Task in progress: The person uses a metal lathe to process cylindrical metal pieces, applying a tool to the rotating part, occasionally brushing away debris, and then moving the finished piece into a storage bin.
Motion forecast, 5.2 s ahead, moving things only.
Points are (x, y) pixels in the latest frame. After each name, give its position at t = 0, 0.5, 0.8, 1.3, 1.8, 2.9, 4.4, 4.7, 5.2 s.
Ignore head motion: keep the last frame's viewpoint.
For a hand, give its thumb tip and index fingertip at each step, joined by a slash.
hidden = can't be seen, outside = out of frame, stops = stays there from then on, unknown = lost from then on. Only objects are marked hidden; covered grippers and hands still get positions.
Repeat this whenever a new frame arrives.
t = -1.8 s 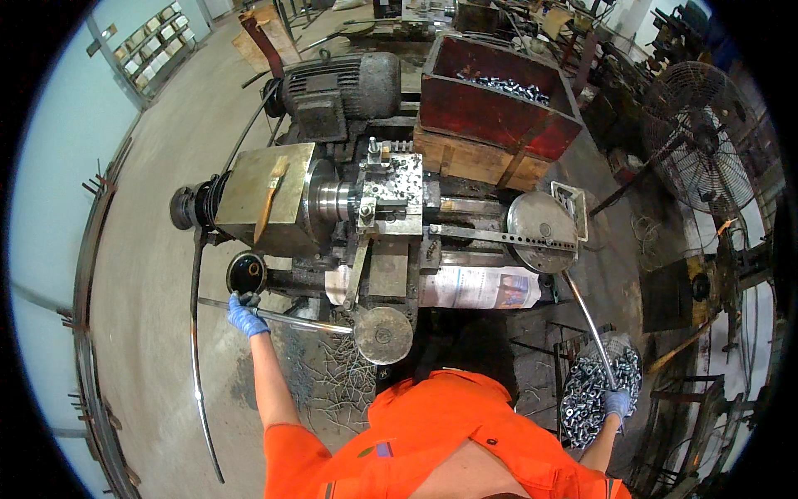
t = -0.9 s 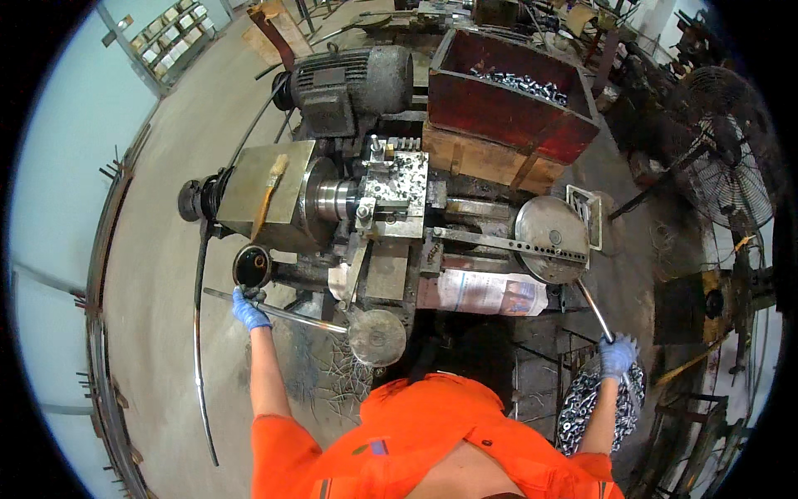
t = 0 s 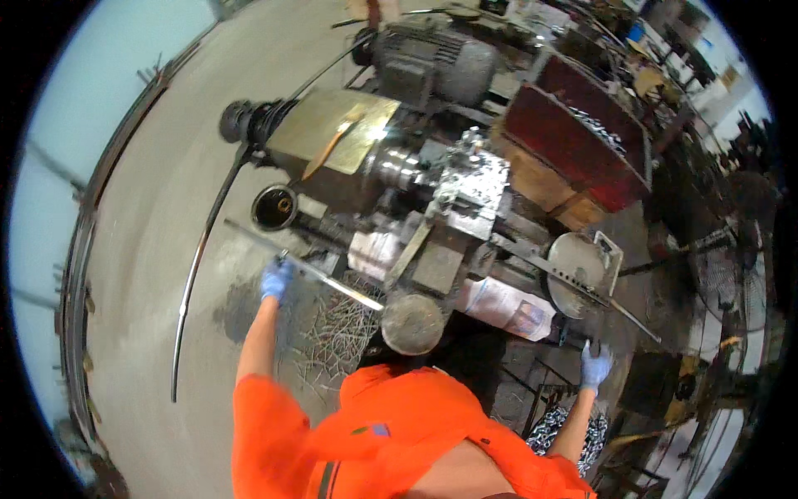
long curved steel clamping lever: (196, 264) (196, 264) (196, 264) (196, 264) (207, 267) (229, 238) (325, 60) stops
small shiny metal cylinder: (594, 348) (570, 363) (588, 343) (469, 192) hidden (424, 178) stops
left hand: (287, 258)/(289, 260) (329, 268)/(320, 271) (322, 271)/(314, 271) (229, 245)/(228, 242) (213, 262)/(210, 275) (240, 241)/(234, 248) (224, 230)/(220, 243) (228, 232)/(223, 238) (318, 233)/(318, 214)
right hand: (589, 342)/(603, 341) (563, 358)/(568, 360) (581, 337)/(586, 338) (453, 196)/(461, 182) (403, 186)/(424, 184) (558, 138)/(576, 127) (565, 404)/(570, 408) (568, 397)/(573, 402) (557, 358)/(555, 356)

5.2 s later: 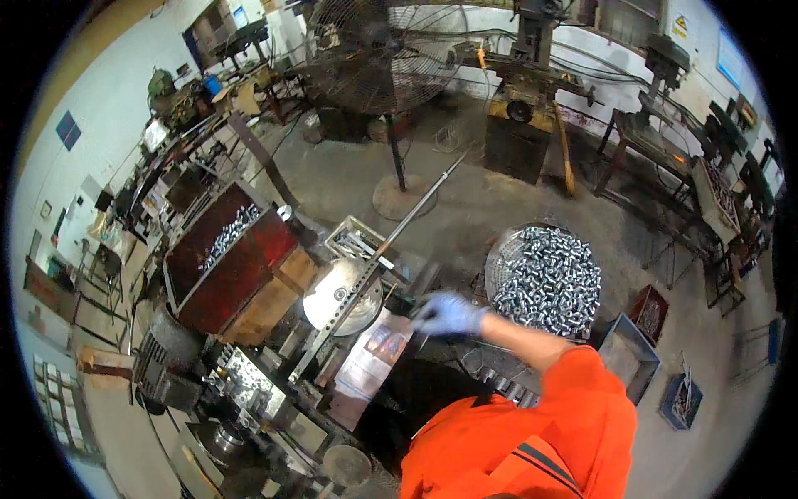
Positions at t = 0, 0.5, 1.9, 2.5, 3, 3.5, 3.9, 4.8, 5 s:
long curved steel clamping lever: (187, 489) (187, 489) (187, 489) outside outside outside outside stops
wooden-handled brush: (206, 474) (206, 474) (206, 474) (206, 474) (206, 474) (206, 474) (206, 474) (251, 456) (216, 482)
small shiny metal cylinder: (421, 317) (303, 444) (241, 436) (239, 431) (236, 433) (233, 434) stops
small shiny metal cylinder: hidden hidden hidden hidden hidden hidden hidden (383, 353) (380, 320)
left hand: outside (285, 440)/(294, 425) outside outside outside outside outside (262, 466)/(248, 459) (226, 487)/(211, 482)
right hand: (416, 330)/(419, 324) (323, 459)/(321, 452) (265, 446)/(261, 428) (254, 439)/(251, 419) (254, 440)/(248, 413) (251, 440)/(251, 414) (289, 435)/(282, 431) (375, 360)/(371, 358) (371, 331)/(371, 327)

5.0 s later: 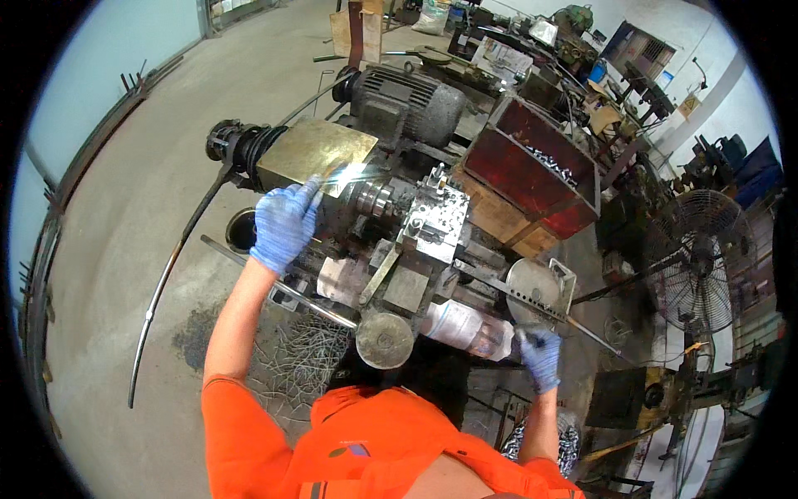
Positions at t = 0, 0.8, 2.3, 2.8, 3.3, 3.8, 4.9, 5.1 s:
steel feed lever with perforated bar and disc: (575, 323) (569, 335) (555, 355) (556, 354) (556, 355) (554, 354) stops
left hand: (317, 199)/(318, 178) (279, 300)/(272, 297) (238, 245)/(241, 248) stops
right hand: (518, 333)/(521, 332) (579, 357)/(590, 354) (564, 443)/(571, 448) (564, 445)/(571, 450) (563, 446)/(568, 451) (561, 443)/(568, 449) (554, 449)/(569, 448) (553, 444)/(562, 454)

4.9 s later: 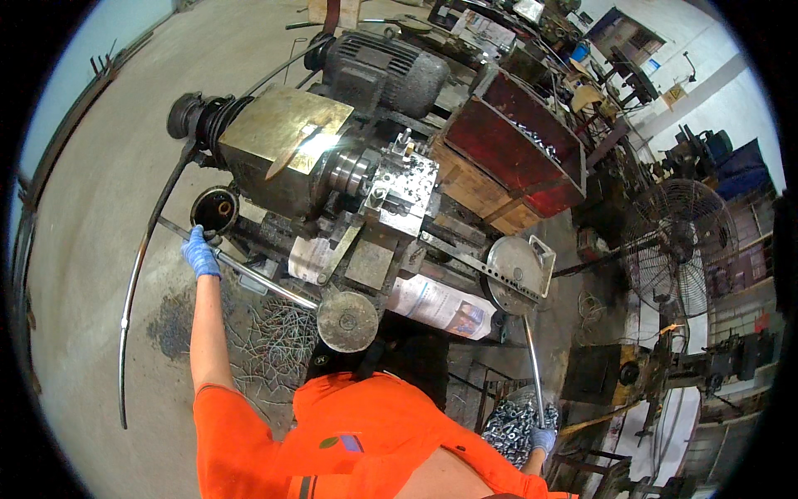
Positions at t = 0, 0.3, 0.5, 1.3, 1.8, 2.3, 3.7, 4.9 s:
steel feed lever with perforated bar and disc: (529, 333) (524, 333) (522, 335) (517, 334) (517, 334) (516, 336) (552, 292) (543, 306)
left hand: (199, 225)/(201, 226) (195, 225)/(200, 227) (193, 224)/(199, 226) (191, 225)/(199, 227) (191, 224)/(199, 227) (189, 224)/(197, 227) (201, 231)/(209, 237) (249, 279)/(244, 277)
right hand: (532, 428)/(547, 426) (531, 422)/(540, 432) (531, 424)/(538, 434) (528, 432)/(534, 438) (526, 433)/(533, 437) (524, 433)/(532, 438) (564, 301)/(578, 295) (498, 264)/(501, 264)

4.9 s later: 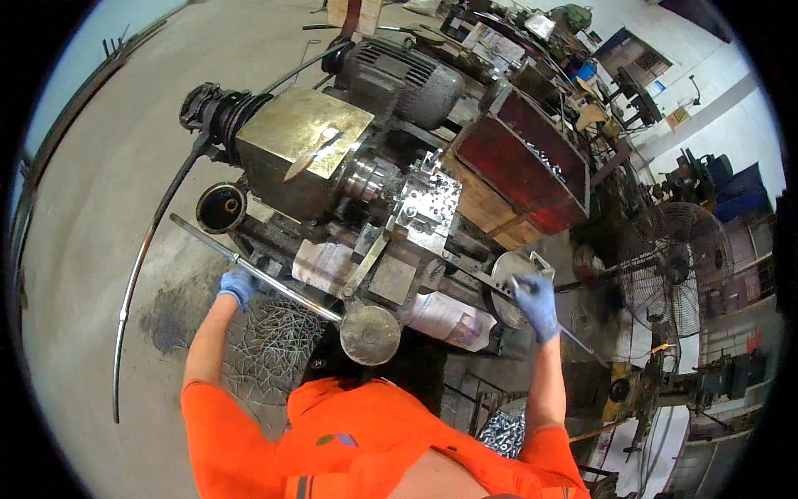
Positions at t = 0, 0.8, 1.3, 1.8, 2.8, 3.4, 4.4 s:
long curved steel clamping lever: (135, 272) (139, 260) (162, 259) (175, 269) (179, 295) stops
wooden-handled brush: (312, 153) (312, 153) (312, 153) (312, 153) (312, 153) (311, 152) (355, 179)
small shiny metal cylinder: (524, 286) (412, 183) hidden hidden (387, 191) stops
left hand: (256, 280)/(251, 278) (132, 250)/(132, 258) (163, 262)/(158, 278) (182, 272)/(170, 281) (267, 190)/(257, 162) (304, 178)/(303, 155) (344, 206)/(348, 188)
right hand: (512, 284)/(514, 285) (402, 186)/(408, 194) (363, 207)/(385, 198) (363, 207)/(385, 196) (489, 345)/(498, 308) (533, 440)/(572, 407) (493, 359)/(504, 364)

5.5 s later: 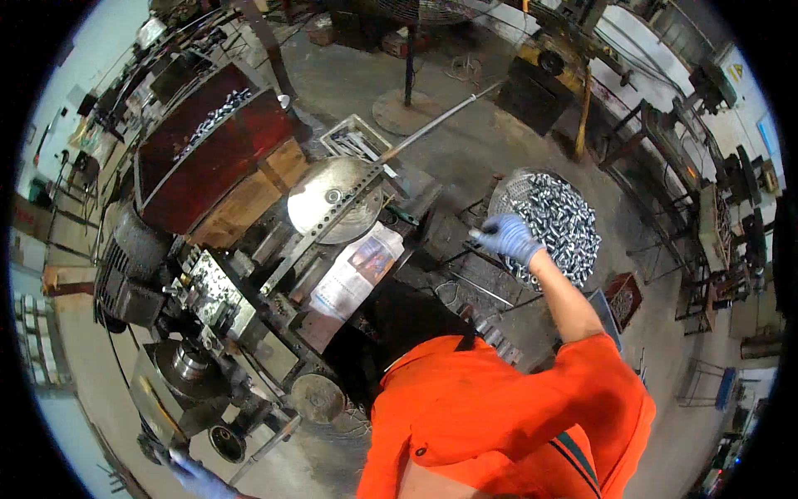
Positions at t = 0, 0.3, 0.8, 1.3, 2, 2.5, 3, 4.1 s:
long curved steel clamping lever: (187, 472) (216, 471) (221, 476) (221, 481) outside outside outside outside
small shiny metal cylinder: hidden hidden hidden (516, 205) (341, 296) (265, 373) (252, 369) hidden
left hand: (172, 447)/(165, 447) (188, 479)/(195, 475) (189, 472)/(197, 471) (199, 473)/(189, 470) (287, 348)/(271, 327) (262, 378)/(257, 345) (243, 378)/(239, 348) outside
right hand: (479, 234)/(490, 230) (524, 219)/(537, 214) (517, 215)/(527, 206) (512, 208)/(525, 203) (366, 330)/(347, 307) (317, 397)/(289, 387) (289, 391)/(265, 382) (217, 356)/(221, 330)

